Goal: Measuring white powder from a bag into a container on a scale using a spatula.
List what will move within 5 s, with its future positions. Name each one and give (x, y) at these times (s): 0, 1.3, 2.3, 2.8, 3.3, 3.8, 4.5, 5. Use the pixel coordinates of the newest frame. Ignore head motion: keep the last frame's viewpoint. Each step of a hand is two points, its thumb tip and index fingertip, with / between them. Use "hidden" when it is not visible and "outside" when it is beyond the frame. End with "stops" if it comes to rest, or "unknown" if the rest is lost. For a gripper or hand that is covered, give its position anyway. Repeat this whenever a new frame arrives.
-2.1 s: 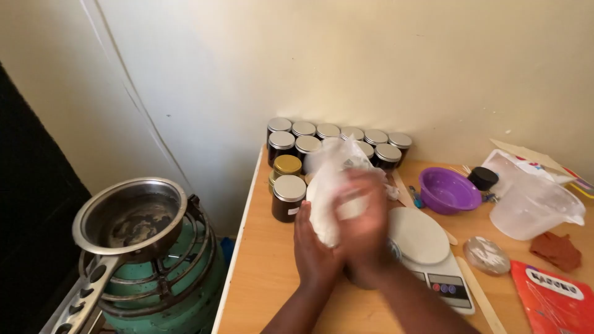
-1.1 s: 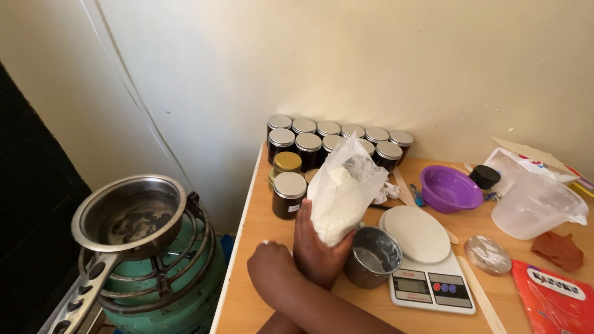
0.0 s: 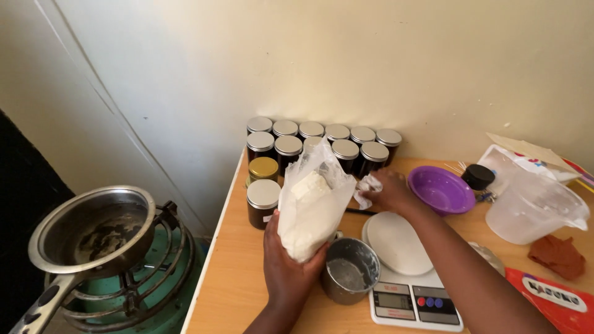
crumpled white tissue: (371, 184) (517, 234) (512, 248) (548, 260) stops
small crumpled white paper: (363, 197) (520, 246) (507, 243) stops
flat red packet: (557, 304) (557, 304) (557, 304) (566, 314) (585, 310) (587, 317) stops
right hand: (358, 193)/(370, 173) (510, 236)/(509, 214) (521, 262)/(506, 233) (519, 303)/(532, 297) (548, 303)/(549, 280) (518, 257)/(505, 243) (474, 253)/(475, 246) (435, 242)/(439, 228)

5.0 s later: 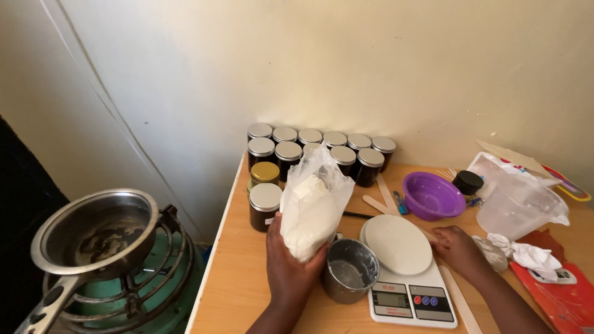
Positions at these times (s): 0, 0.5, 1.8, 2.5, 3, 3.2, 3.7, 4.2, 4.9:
wooden spatula: (431, 238) (406, 209) (396, 199) stops
small metal cup: (351, 270) (351, 270) (382, 242) (366, 218) stops
white digital kitchen scale: (407, 270) (407, 270) (407, 270) (407, 270) (380, 262) (369, 257) stops
right hand: (429, 244)/(432, 231) (428, 233)/(431, 233) (376, 253)/(387, 213) (430, 271)/(441, 256) (400, 270)/(407, 258) (393, 262)/(395, 250) (396, 271)/(388, 271) (394, 280)/(382, 277) (409, 279)/(397, 281)

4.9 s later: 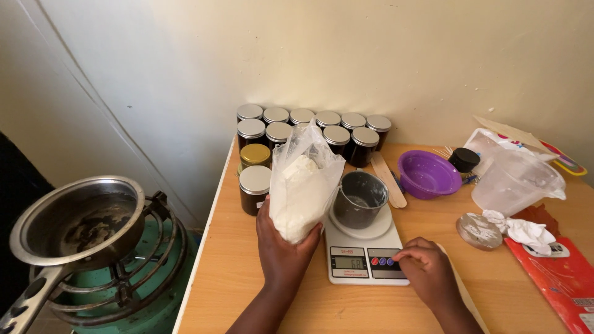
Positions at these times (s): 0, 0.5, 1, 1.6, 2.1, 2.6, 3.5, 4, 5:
wooden spatula: (464, 293) (464, 293) (464, 293) (464, 293) (447, 287) (456, 258) (401, 141) (390, 138) (335, 160)
right hand: (404, 258)/(392, 261) (392, 261)/(406, 274) (392, 262)/(406, 271) (405, 255)/(397, 257) (433, 257)/(447, 266) (490, 233)/(494, 242) (459, 125)/(439, 121) (449, 130)/(430, 129) (416, 150)/(449, 112)

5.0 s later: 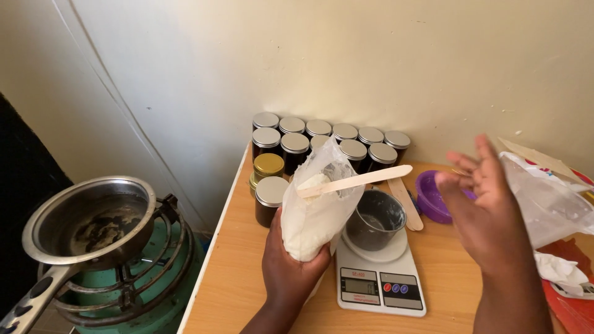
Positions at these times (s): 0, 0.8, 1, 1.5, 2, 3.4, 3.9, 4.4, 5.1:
wooden spatula: (355, 181) (353, 182) (355, 184) (380, 182) (374, 182) (345, 284) hidden hidden (379, 142)
right hand: (444, 176)/(480, 137) (474, 161)/(431, 189) (405, 173)/(396, 159) (451, 154)/(412, 162) (435, 163)/(415, 160) (353, 227)/(357, 220) (372, 269)/(373, 281) (417, 326)/outside (422, 149)/(423, 159)

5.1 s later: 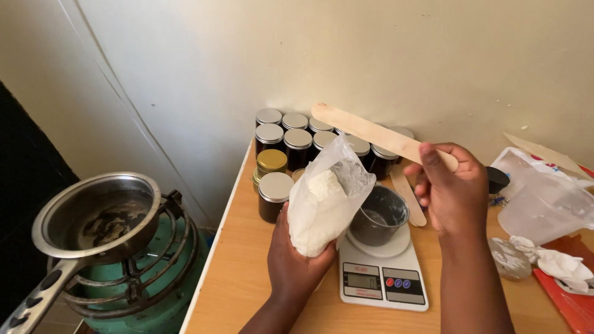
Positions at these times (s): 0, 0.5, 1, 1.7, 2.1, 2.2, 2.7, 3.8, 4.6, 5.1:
wooden spatula: (383, 136) (416, 152) (447, 162) (385, 179) (367, 183) (364, 182) (379, 174) (439, 189) (464, 158) (374, 181)
right hand: (427, 143)/(427, 154) (479, 139)/(459, 145) (533, 144)/(499, 153) (430, 154)/(411, 163) (407, 164)/(390, 170) (408, 165)/(392, 170) (436, 157)/(419, 159) (496, 164)/(480, 164) (538, 153)/(521, 153) (410, 159)/(392, 168)

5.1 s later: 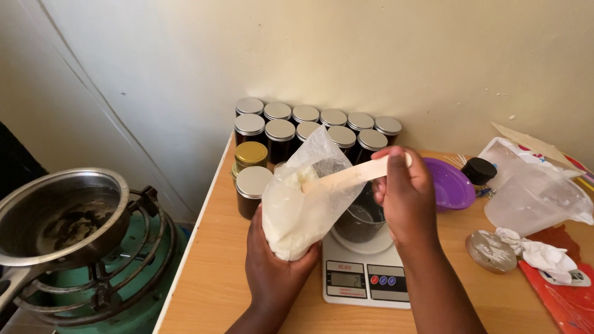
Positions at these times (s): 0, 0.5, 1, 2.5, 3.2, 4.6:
wooden spatula: (357, 174) (363, 170) (383, 162) (447, 149) (350, 179) (444, 167)
right hand: (395, 150)/(376, 160) (412, 151)/(399, 156) (445, 144)/(429, 150) (526, 142)/(508, 143) (385, 160)/(372, 167) (502, 155)/(489, 154)

